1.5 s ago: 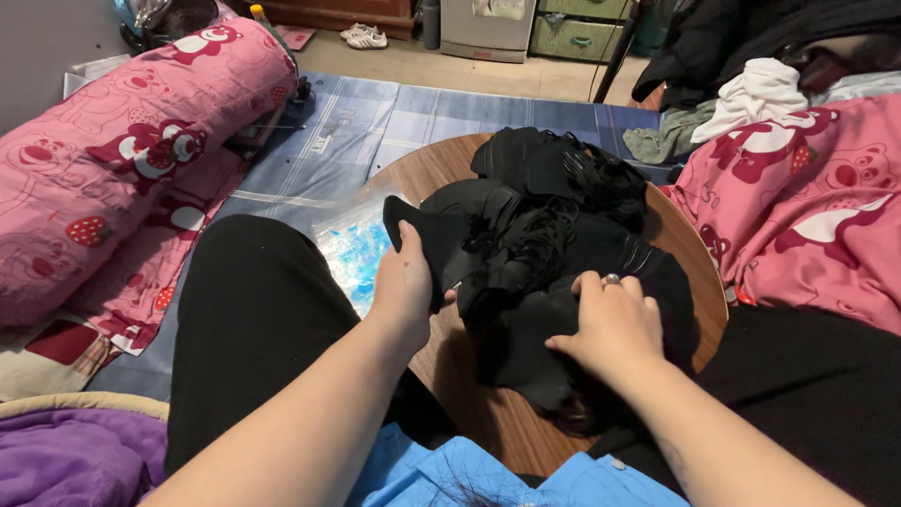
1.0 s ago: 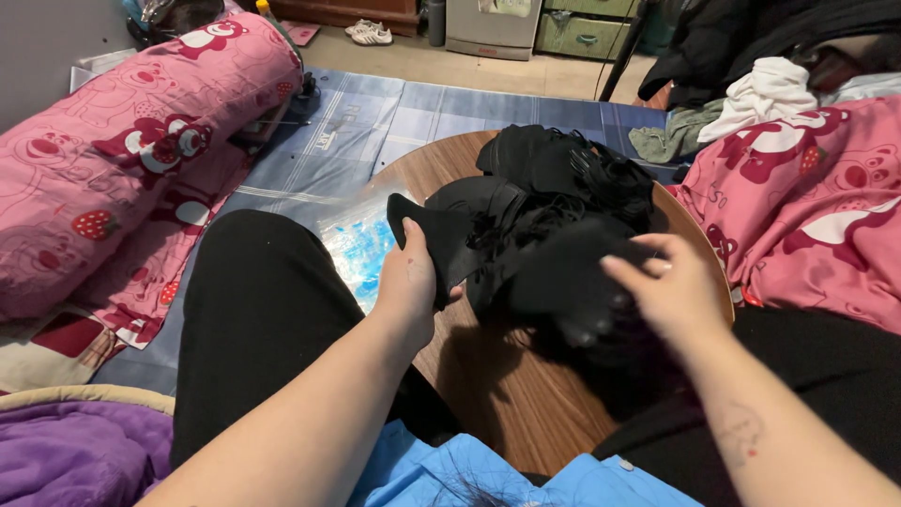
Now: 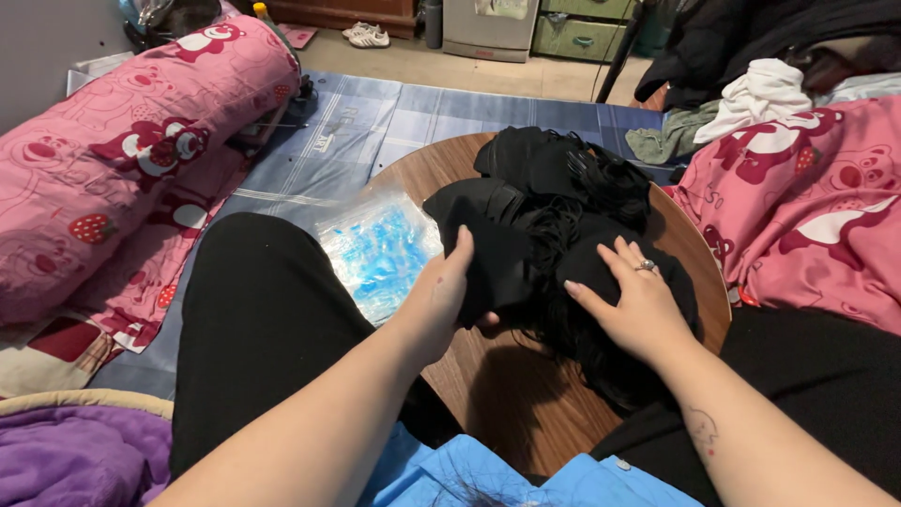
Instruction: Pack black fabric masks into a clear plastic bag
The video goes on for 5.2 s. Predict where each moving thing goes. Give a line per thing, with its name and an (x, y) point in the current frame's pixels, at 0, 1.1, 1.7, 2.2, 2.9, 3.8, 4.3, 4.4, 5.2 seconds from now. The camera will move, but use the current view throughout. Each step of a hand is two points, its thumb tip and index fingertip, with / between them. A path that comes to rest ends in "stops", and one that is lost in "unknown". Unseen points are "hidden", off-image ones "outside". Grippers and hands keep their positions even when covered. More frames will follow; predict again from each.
stack of black fabric masks: (490, 265) (495, 268) (491, 287) (496, 299) (534, 304) (528, 310) (527, 299) (524, 289) (530, 307)
black fabric mask: (605, 270) (601, 269) (566, 267) (533, 296) hidden hidden hidden hidden hidden
left hand: (472, 223)/(481, 254) (480, 227)/(482, 261) (512, 243)/(508, 277) (487, 218)/(532, 272) (555, 277)/(549, 299) (555, 287)/(542, 308) (526, 244)/(524, 288) (508, 235)/(507, 282) (539, 263)/(519, 305)
right hand: (573, 289)/(599, 250) (614, 257)/(619, 252) (629, 220)/(614, 226) (544, 258)/(544, 230) (547, 258)/(547, 240) (546, 262)/(533, 241) (542, 282)/(549, 235) (539, 299)/(543, 267) (547, 271)/(540, 259)

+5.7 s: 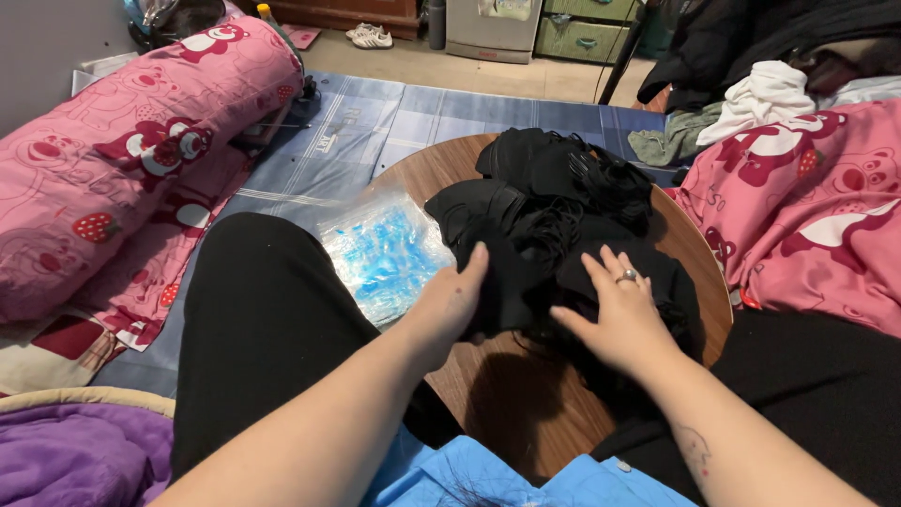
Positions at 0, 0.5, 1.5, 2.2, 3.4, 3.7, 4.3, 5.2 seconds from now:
stack of black fabric masks: (500, 282) (491, 275) (494, 277) (485, 278) (500, 295) (502, 293) (531, 305) (528, 313)
black fabric mask: (605, 276) (605, 276) (618, 242) (555, 293) (546, 295) (548, 296) hidden hidden
left hand: (479, 241)/(483, 289) (465, 236)/(476, 280) (473, 238)/(470, 278) (501, 238)/(508, 281) (497, 226)/(531, 278) (530, 255)/(540, 298) (544, 266)/(529, 305) (553, 289)/(528, 323)
right hand: (558, 312)/(586, 258) (580, 285)/(588, 264) (654, 246)/(645, 220) (570, 296)/(558, 239) (571, 295)/(554, 253) (563, 281)/(540, 257) (554, 285)/(553, 261) (550, 289)/(542, 263)

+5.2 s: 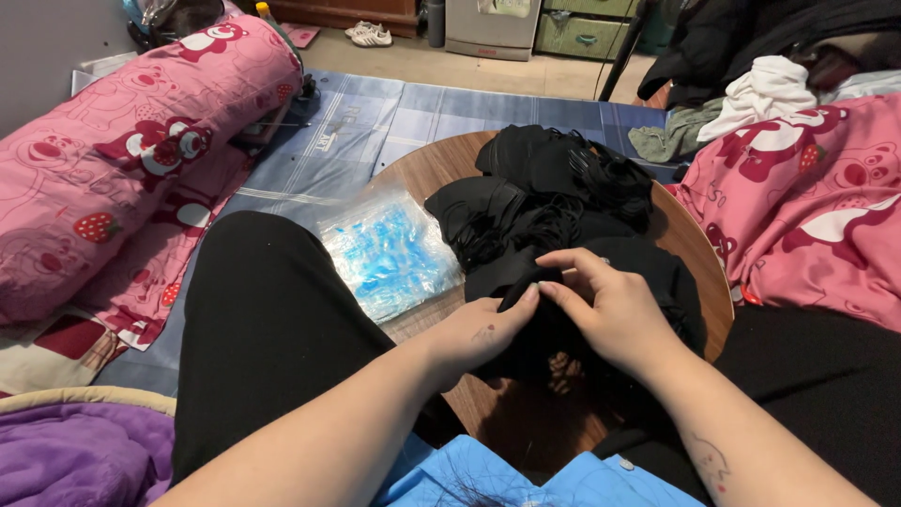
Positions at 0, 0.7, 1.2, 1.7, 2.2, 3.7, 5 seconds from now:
stack of black fabric masks: (528, 310) (519, 287) (479, 258) (477, 257) (477, 258) (489, 275) (529, 301)
black fabric mask: hidden hidden hidden (605, 273) (605, 273) (558, 266) (536, 291)
left hand: (553, 286)/(528, 320) (506, 239)/(506, 289) (442, 224)/(470, 269) (439, 221)/(461, 261) (440, 221)/(462, 262) (504, 237)/(500, 284) (552, 275)/(543, 302)
right hand: (550, 286)/(542, 260) (552, 291)/(558, 278) (565, 270)/(582, 244) (571, 299)/(604, 251) (577, 281)/(600, 254) (595, 238)/(594, 234) (545, 275)/(553, 247)

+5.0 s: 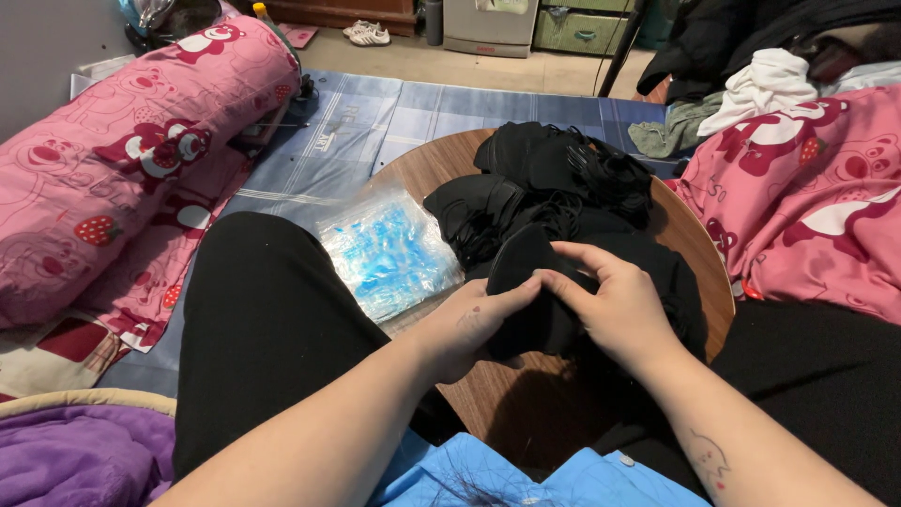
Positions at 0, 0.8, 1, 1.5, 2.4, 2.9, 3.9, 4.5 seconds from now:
stack of black fabric masks: (528, 299) (525, 293) (514, 269) (479, 251) (538, 289) (513, 292) (494, 288) (518, 293)
black fabric mask: hidden hidden hidden (612, 267) (612, 267) (614, 236) (537, 288) (533, 288)
left hand: (550, 273)/(542, 300) (533, 261)/(530, 299) (503, 233)/(504, 269) (462, 221)/(471, 259) (522, 254)/(521, 286) (515, 263)/(513, 291) (515, 240)/(539, 285) (500, 218)/(536, 273)
right hand: (544, 273)/(551, 244) (545, 280)/(545, 252) (553, 276)/(556, 244) (576, 294)/(613, 242) (600, 294)/(607, 251) (635, 226)/(636, 213) (541, 264)/(551, 243) (541, 259)/(546, 244)

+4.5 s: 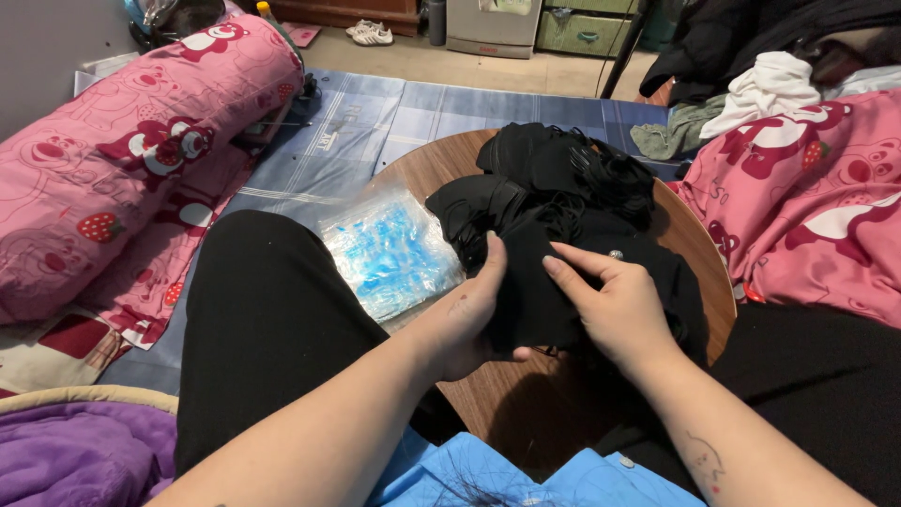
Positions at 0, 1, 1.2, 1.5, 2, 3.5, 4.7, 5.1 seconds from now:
stack of black fabric masks: (521, 293) (527, 311) (527, 311) (529, 318) (531, 302) (476, 254) (483, 260) (488, 264)
black fabric mask: hidden hidden hidden hidden hidden (611, 271) (606, 269) (592, 247)
left hand: (504, 218)/(539, 274) (558, 299)/(541, 321) (557, 286)/(541, 318) (560, 301)/(540, 324) (539, 263)/(525, 310) (442, 214)/(469, 260) (456, 218)/(479, 266) (457, 227)/(474, 271)
right hand: (544, 260)/(549, 245) (550, 270)/(526, 242) (557, 274)/(527, 246) (542, 278)/(523, 259) (546, 283)/(549, 233) (585, 274)/(600, 252) (604, 281)/(596, 264) (612, 234)/(615, 218)

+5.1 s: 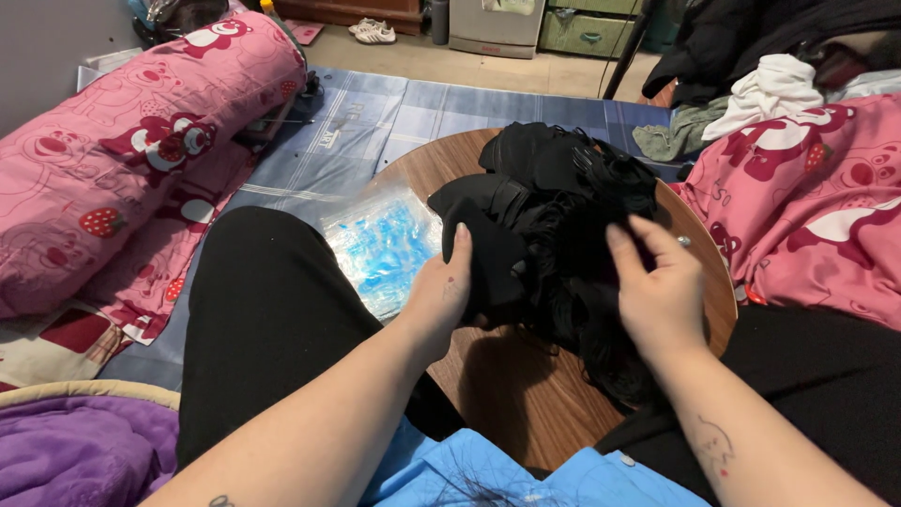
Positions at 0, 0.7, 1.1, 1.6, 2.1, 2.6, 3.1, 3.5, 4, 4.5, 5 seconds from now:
stack of black fabric masks: (490, 262) (500, 269) (503, 274) (511, 279) (535, 293) (535, 295) (533, 304) (532, 304) (532, 300) (529, 309) (514, 268)
black fabric mask: (594, 246) (540, 290) (538, 289) (540, 289) hidden hidden hidden hidden hidden hidden hidden
left hand: (460, 225)/(476, 269) (476, 210)/(527, 267) (481, 211)/(531, 270) (493, 223)/(533, 271) (529, 240)/(536, 285) (548, 256)/(543, 291) (559, 289)/(541, 314) (554, 276)/(537, 311) (546, 270)/(533, 305) (545, 284)/(532, 316) (479, 220)/(486, 261)
right hand: (615, 233)/(617, 218) (536, 263)/(549, 237) (537, 259)/(551, 236) (541, 258)/(556, 235) (549, 260)/(555, 240) (552, 258)/(554, 234) (556, 257)/(532, 240) (557, 272)/(535, 234) (545, 274)/(546, 242) (543, 275)/(527, 239) (563, 280)/(577, 249)

